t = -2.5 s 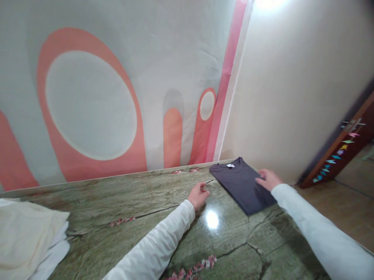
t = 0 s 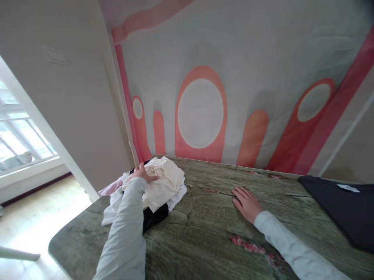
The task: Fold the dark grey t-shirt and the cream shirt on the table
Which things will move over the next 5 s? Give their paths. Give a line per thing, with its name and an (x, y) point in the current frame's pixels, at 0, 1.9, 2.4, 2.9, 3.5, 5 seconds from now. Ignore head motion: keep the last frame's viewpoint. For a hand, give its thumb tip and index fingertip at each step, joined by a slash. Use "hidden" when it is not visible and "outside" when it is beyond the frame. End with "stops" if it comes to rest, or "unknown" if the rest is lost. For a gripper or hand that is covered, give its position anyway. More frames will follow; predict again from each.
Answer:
cream t-shirt: (159, 180) (248, 190) (234, 201) (223, 193) (229, 189) (230, 210)
left hand: (157, 174)/(147, 167) (206, 164)/(206, 161) (197, 157)/(194, 154) unknown

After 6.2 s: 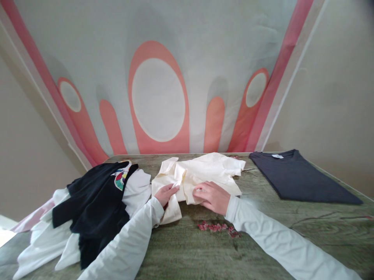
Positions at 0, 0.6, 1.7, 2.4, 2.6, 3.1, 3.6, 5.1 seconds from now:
cream t-shirt: (196, 177) (202, 213) (195, 189) (204, 194) (202, 193) stops
left hand: (181, 188)/(182, 189) (180, 190)/(180, 196) (161, 147)/(168, 147) (189, 185)/(186, 179) (184, 174)/(184, 173) (170, 146)/(170, 144) (182, 165)/(180, 159) (194, 168)/(192, 161)
right hand: (202, 204)/(196, 196) (259, 194)/(239, 190) (220, 151)/(220, 152) (221, 156)/(223, 159) (223, 154)/(222, 156) (221, 152)/(220, 147) (208, 162)/(209, 157) (227, 163)/(229, 159)

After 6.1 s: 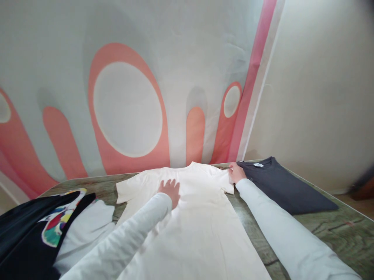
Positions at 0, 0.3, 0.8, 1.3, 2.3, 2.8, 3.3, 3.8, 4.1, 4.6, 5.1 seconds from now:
cream t-shirt: (193, 226) (184, 221) (183, 231) (194, 232) (193, 223) stops
left hand: (182, 195)/(182, 185) (248, 257)/(242, 225) outside/(258, 248) (201, 203)/(199, 193) (210, 185)/(206, 176) (199, 179)/(192, 171) (189, 176)/(188, 174) (195, 179)/(191, 174) stops
right hand: (231, 169)/(230, 167) (228, 169)/(229, 166) (233, 170)/(230, 168) (234, 178)/(237, 177) (237, 186)/(235, 186) (230, 181)/(227, 178) unknown

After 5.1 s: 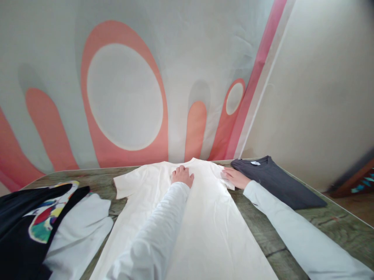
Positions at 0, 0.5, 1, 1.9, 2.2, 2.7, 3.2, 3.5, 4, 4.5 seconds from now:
cream t-shirt: (193, 222) (192, 221) (185, 216) (181, 211) (187, 234) stops
left hand: (193, 174)/(189, 170) (196, 174)/(192, 172) (230, 196)/(226, 184) (230, 197)/(228, 187) (230, 197)/(225, 184) (198, 180)/(189, 172) (169, 172)/(159, 167) (170, 173)/(166, 168) (148, 173)/(145, 167) (155, 179)/(152, 171)
right hand: (226, 174)/(223, 172) (229, 181)/(230, 176) (234, 181)/(232, 177) (222, 174)/(221, 170) (213, 172)/(212, 166) (215, 171)/(216, 165) (215, 171)/(216, 165) (204, 177)/(204, 169) unknown

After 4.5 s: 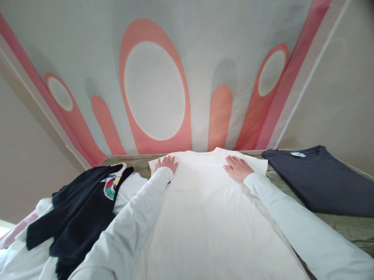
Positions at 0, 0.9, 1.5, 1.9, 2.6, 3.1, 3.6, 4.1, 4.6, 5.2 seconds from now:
cream t-shirt: (210, 214) (210, 214) (210, 214) (210, 214) (210, 214) (210, 214) (210, 214) (206, 228) (207, 231) (208, 227)
left hand: (180, 164)/(178, 157) (169, 180)/(170, 169) unknown
right hand: (225, 166)/(227, 158) (226, 166)/(226, 158) (196, 177)/(195, 166) (222, 157)/(226, 151) (241, 163)/(243, 156) (239, 176)/(237, 166) (255, 194)/(257, 180) (243, 207)/(240, 190) stops

